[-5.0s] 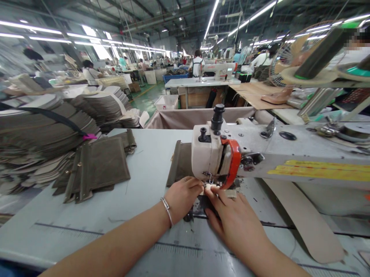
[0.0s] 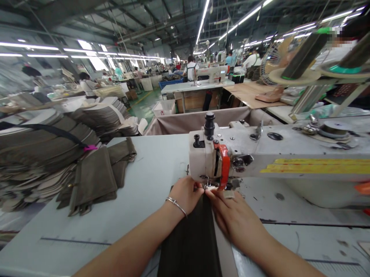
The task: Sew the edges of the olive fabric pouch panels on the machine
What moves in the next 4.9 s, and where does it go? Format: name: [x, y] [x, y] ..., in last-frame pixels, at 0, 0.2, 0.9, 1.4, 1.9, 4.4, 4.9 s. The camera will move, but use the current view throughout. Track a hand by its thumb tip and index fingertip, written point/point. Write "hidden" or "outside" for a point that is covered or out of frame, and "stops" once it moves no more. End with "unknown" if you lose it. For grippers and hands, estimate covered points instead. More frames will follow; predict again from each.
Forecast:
olive fabric pouch panel: [190, 240] [190, 239] [191, 236] [191, 234] [191, 246] [188, 225] [185, 203]
beige rounded backing panel: [223, 245] [223, 243] [220, 245] [220, 244] [219, 238] [217, 232] [215, 208]
left hand: [202, 189]/[203, 189] [202, 188]/[202, 188] outside outside [203, 210]/[208, 195] outside [207, 252]/[216, 246]
right hand: [217, 209]/[207, 192] [217, 209]/[207, 192] [228, 258]/[214, 235] stops

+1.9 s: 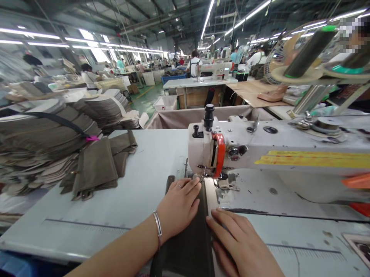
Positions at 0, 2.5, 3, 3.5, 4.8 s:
olive fabric pouch panel: [186, 231] [183, 213] [182, 192] [181, 176] [181, 158]
beige rounded backing panel: [213, 225] [211, 219] [210, 198] [209, 186] [207, 181]
left hand: [199, 200]/[204, 187] [204, 263]/[210, 258] [200, 236]/[209, 231] [201, 210]/[208, 208] [198, 186]/[203, 184]

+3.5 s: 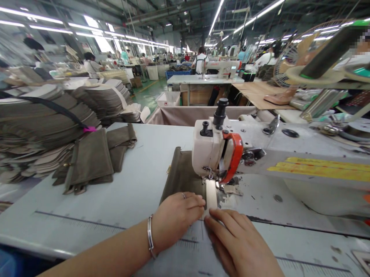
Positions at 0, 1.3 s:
olive fabric pouch panel: [183, 177] [182, 157]
left hand: [201, 214]/[208, 212] [198, 188]/[204, 185]
right hand: [218, 234]/[206, 221] [211, 205]/[204, 188]

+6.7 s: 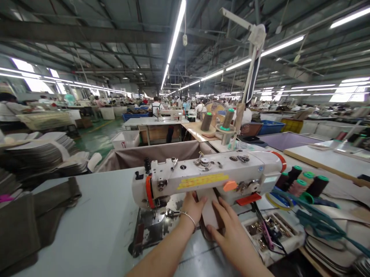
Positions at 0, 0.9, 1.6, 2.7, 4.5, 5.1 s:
olive fabric pouch panel: [16, 231] [16, 231] [16, 231] [16, 231] [36, 236] outside
beige rounded backing panel: [209, 211] [170, 271] [158, 268] [154, 268] [156, 248] [155, 265]
stack of beige rounded panels: [212, 217] [203, 210] stops
left hand: [203, 197]/[199, 198] [153, 267]/outside [148, 238]/[156, 226] [149, 236]/[157, 222] outside/[41, 255] [123, 226]/[124, 227]
right hand: [213, 226]/[214, 202] outside/[168, 258] [173, 249]/[155, 236] outside/[147, 267] [165, 249]/[154, 238] [163, 238]/[154, 227]

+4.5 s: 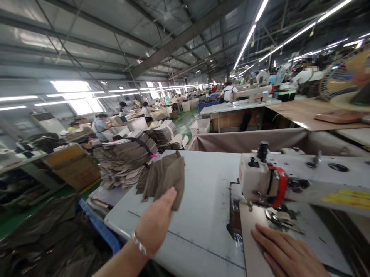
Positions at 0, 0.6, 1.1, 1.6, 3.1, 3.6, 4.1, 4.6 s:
olive fabric pouch panel: [172, 182] [198, 245] [230, 258] [233, 257] [235, 247] [234, 244] [236, 244] [237, 257]
beige rounded backing panel: [256, 246] [260, 266] outside [275, 275] [274, 276] [274, 276] [275, 276] outside
left hand: [167, 212]/[176, 195] [217, 202]/[217, 203] [247, 212]/[247, 214] [246, 208]/[248, 210] outside outside outside [252, 248]/[257, 241]
right hand: [267, 255]/[252, 233] [267, 242]/[252, 222] [265, 240]/[254, 216] [266, 240]/[253, 215] outside/[261, 250] [280, 274]/[261, 248] stops

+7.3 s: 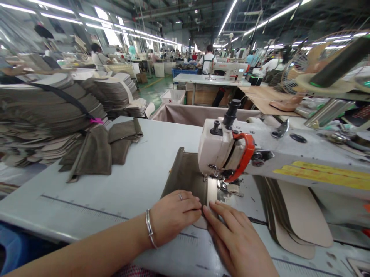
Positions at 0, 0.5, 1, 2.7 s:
olive fabric pouch panel: [185, 178] [186, 167] [187, 157] hidden
beige rounded backing panel: [212, 191] [212, 185] [211, 182] hidden
left hand: [198, 218]/[203, 216] [200, 204]/[205, 201] [202, 190]/[205, 187] [192, 175]/[198, 166]
right hand: [216, 230]/[206, 212] [214, 219]/[207, 204] [212, 210]/[207, 190] [284, 232]/[285, 207]

